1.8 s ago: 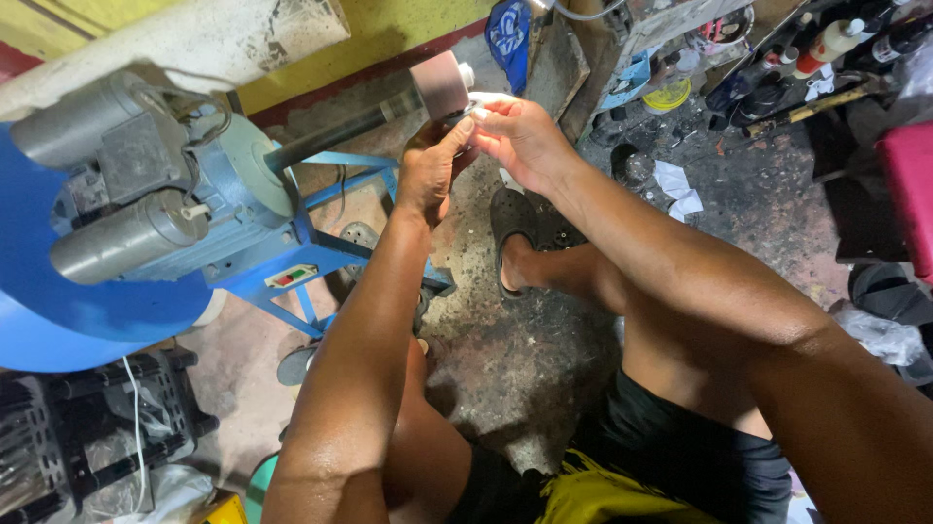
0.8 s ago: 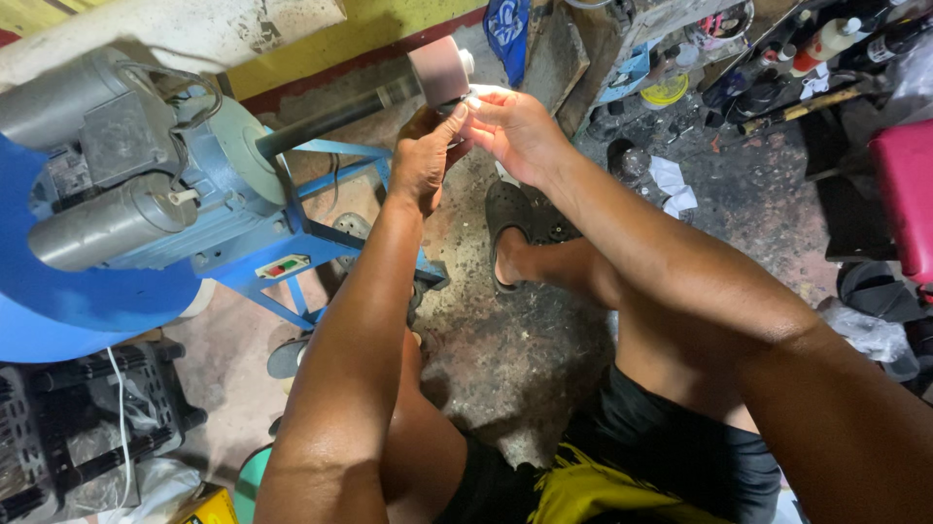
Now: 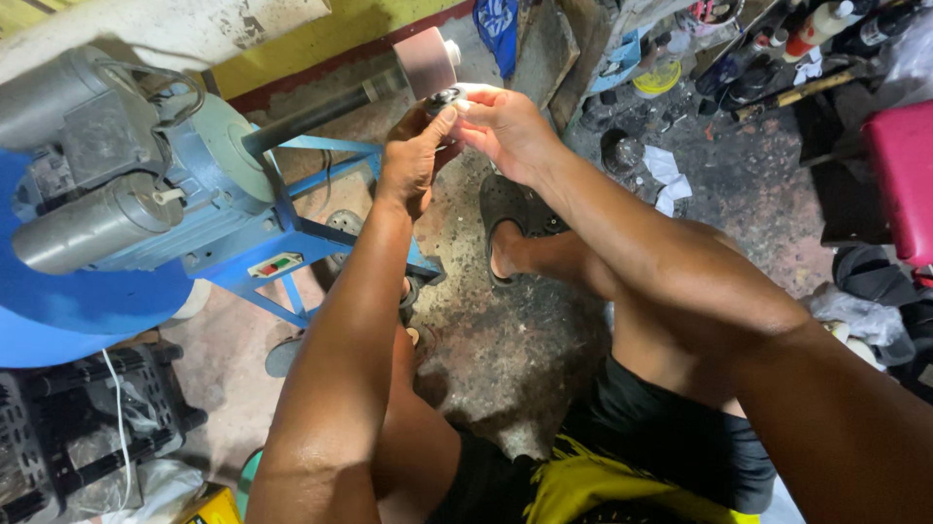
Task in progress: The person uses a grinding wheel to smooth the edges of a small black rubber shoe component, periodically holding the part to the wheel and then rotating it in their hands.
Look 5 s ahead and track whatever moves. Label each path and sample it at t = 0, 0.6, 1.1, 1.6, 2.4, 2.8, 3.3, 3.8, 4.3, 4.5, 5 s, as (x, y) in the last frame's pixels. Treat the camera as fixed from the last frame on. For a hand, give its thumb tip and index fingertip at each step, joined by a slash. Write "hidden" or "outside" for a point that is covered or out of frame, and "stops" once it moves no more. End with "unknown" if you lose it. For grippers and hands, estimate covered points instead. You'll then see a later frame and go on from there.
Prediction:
right hand: (461, 105)/(451, 99) (462, 101)/(452, 96) (464, 106)/(451, 92) (466, 108)/(455, 103) (458, 101)/(446, 92) (468, 107)/(456, 94) (482, 99)/(459, 98) (472, 109)/(460, 92) (466, 99)/(456, 85) (465, 99)/(454, 88) (474, 104)/(460, 91)

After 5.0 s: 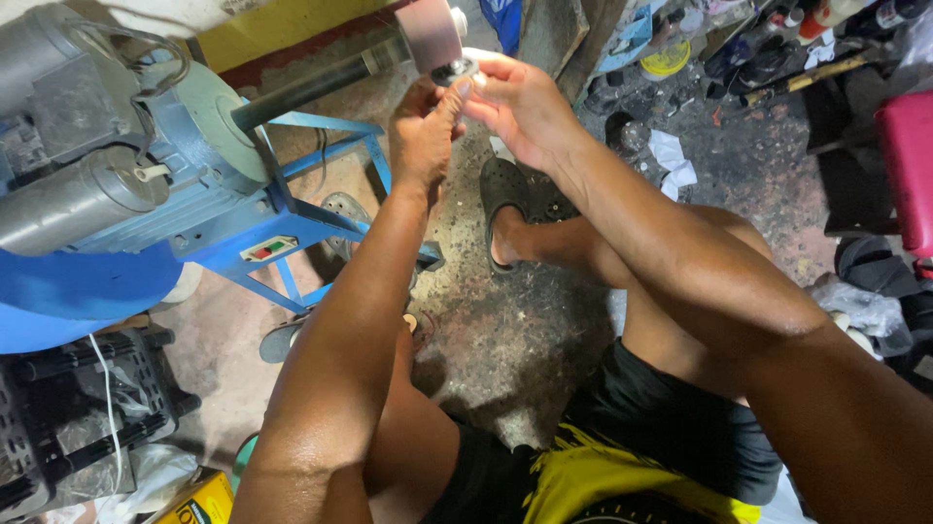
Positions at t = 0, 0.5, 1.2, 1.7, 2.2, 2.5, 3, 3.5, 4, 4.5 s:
small black rubber wheel: (453, 70) (449, 71) (444, 69) (442, 76) (470, 92) (468, 108) (484, 132) (484, 134) (485, 147) (482, 146)
left hand: (462, 84)/(457, 84) (457, 85)/(455, 79) (449, 80)/(447, 82) (449, 85)/(447, 78) (468, 105)/(463, 88) (459, 125)/(456, 101) (477, 143)/(467, 141) (473, 147)/(468, 137) (478, 159)/(468, 158) (464, 147)/(464, 147)
right hand: (475, 78)/(460, 63) (470, 74)/(455, 62) (465, 70)/(448, 56) (463, 78)/(444, 58) (488, 98)/(473, 76) (481, 117)/(467, 89) (491, 121)/(472, 113) (494, 117)/(479, 108) (488, 128)/(476, 132) (490, 127)/(479, 123)

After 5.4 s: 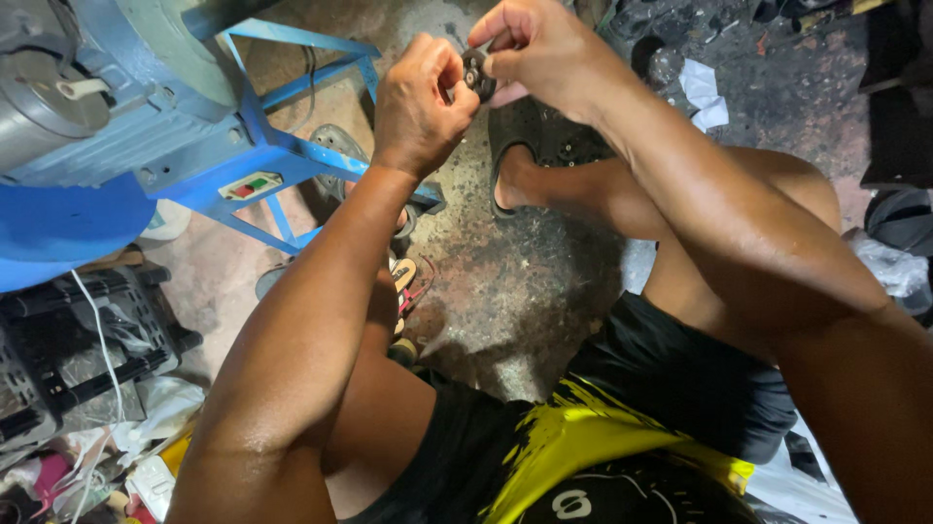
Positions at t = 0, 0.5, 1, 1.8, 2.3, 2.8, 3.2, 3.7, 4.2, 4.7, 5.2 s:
small black rubber wheel: (475, 76) (469, 71) (460, 72) (451, 69) (452, 92) (440, 91) (472, 204) (469, 221) stops
small black rubber wheel: (393, 83) (393, 83) (393, 83) (393, 83) (393, 83) (393, 83) (393, 83) (393, 83) (392, 83) (396, 113) (322, 267)
left hand: (463, 85)/(451, 87) (466, 80)/(455, 72) (452, 73)/(439, 75) (387, 45)/(384, 50) (451, 91)/(442, 79) (421, 86)/(409, 80) (319, 240)/(323, 244) (397, 185)/(387, 182) (421, 214)/(415, 206) (395, 181)/(389, 177) (353, 232)/(293, 167)
right hand: (487, 69)/(474, 47) (484, 65)/(473, 38) (468, 66)/(462, 37) (473, 45)/(466, 31) (473, 62)/(460, 39) (462, 62)/(455, 48) (481, 194)/(465, 192) (477, 184)/(475, 175) (442, 109)/(425, 76) (424, 134)/(425, 109) (469, 138)/(431, 88)

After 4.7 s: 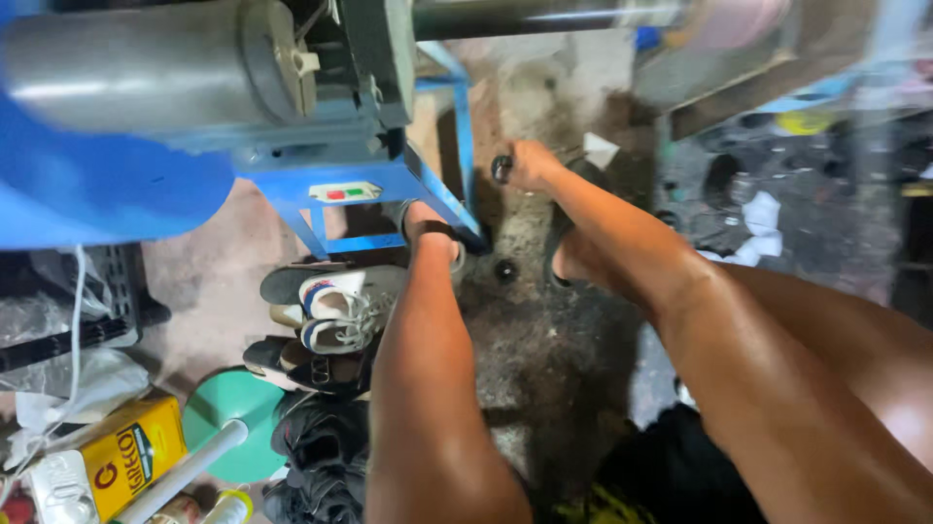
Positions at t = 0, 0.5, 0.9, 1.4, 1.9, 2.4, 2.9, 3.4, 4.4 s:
small black rubber wheel: (501, 169) outside outside (755, 178) (797, 117) (805, 125) (822, 125) stops
left hand: (455, 218)/(447, 209) (508, 357)/(473, 276) (640, 223)/(647, 167) (632, 103)/(636, 77) (643, 85)/(652, 59) (643, 86)/(649, 59) (649, 86)/(656, 60) (659, 84)/(672, 70) (660, 86)/(663, 57)
right hand: (493, 176)/(501, 151) (661, 288)/(630, 218) (704, 220)/(664, 167) (689, 117)/(673, 81) (686, 89)/(674, 65) (693, 81)/(684, 56) (698, 88)/(688, 56) (692, 83)/(686, 52) (692, 83)/(684, 52)

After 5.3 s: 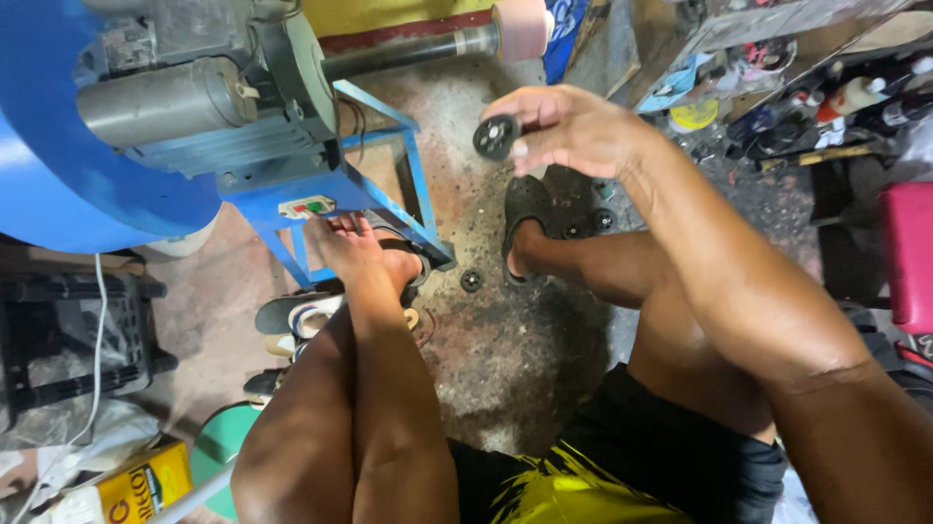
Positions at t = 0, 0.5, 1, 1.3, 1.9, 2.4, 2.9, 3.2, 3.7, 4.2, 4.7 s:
small black rubber wheel: (496, 137) (498, 117) (539, 115) (534, 111) (535, 99) (537, 83) (512, 98) (498, 96) (478, 106) (490, 103) (488, 95)
left hand: (308, 214)/(326, 224) (427, 129)/(425, 97) (525, 133)/(529, 94) (527, 129)/(517, 104) (475, 121)/(467, 122) (466, 118)/(468, 114) (523, 122)/(487, 81) (507, 118)/(471, 84) (489, 129)/(449, 105) (332, 226)/(339, 219) (328, 215)/(344, 221)
right hand: (513, 151)/(484, 117) (528, 128)/(486, 102) (568, 139)/(519, 88) (567, 127)/(517, 87) (558, 72)/(511, 101) (569, 45)/(522, 76) (542, 68)/(501, 88) (534, 82)/(498, 80) (507, 115)/(479, 90) (509, 98)/(480, 88) (515, 105)/(487, 77)

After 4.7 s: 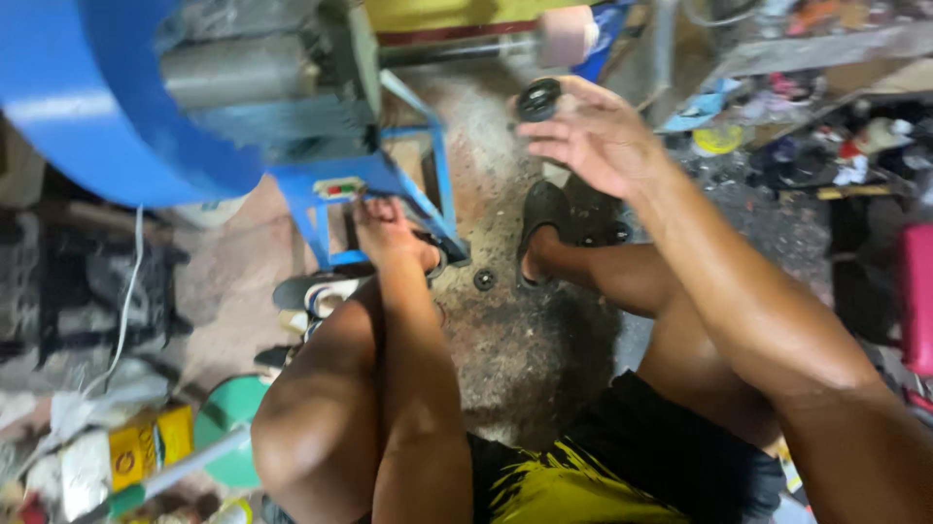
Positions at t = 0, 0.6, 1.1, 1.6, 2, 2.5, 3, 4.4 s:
small black rubber wheel: (538, 100) (547, 102) (546, 97) (557, 82) (558, 85) (555, 77) stops
left hand: (353, 201)/(368, 208) (341, 200)/(358, 210) (533, 126)/(521, 109) (563, 97)/(536, 78) (564, 97)/(549, 84) (565, 90)/(548, 83) (567, 82)/(550, 75) (564, 86)/(558, 79)
right hand: (564, 112)/(539, 83) (573, 106)/(545, 80) (571, 98)/(549, 98) (584, 90)/(559, 78) (584, 86)/(558, 83) (578, 84)/(557, 80) (580, 80)/(557, 75) (582, 81)/(564, 74)

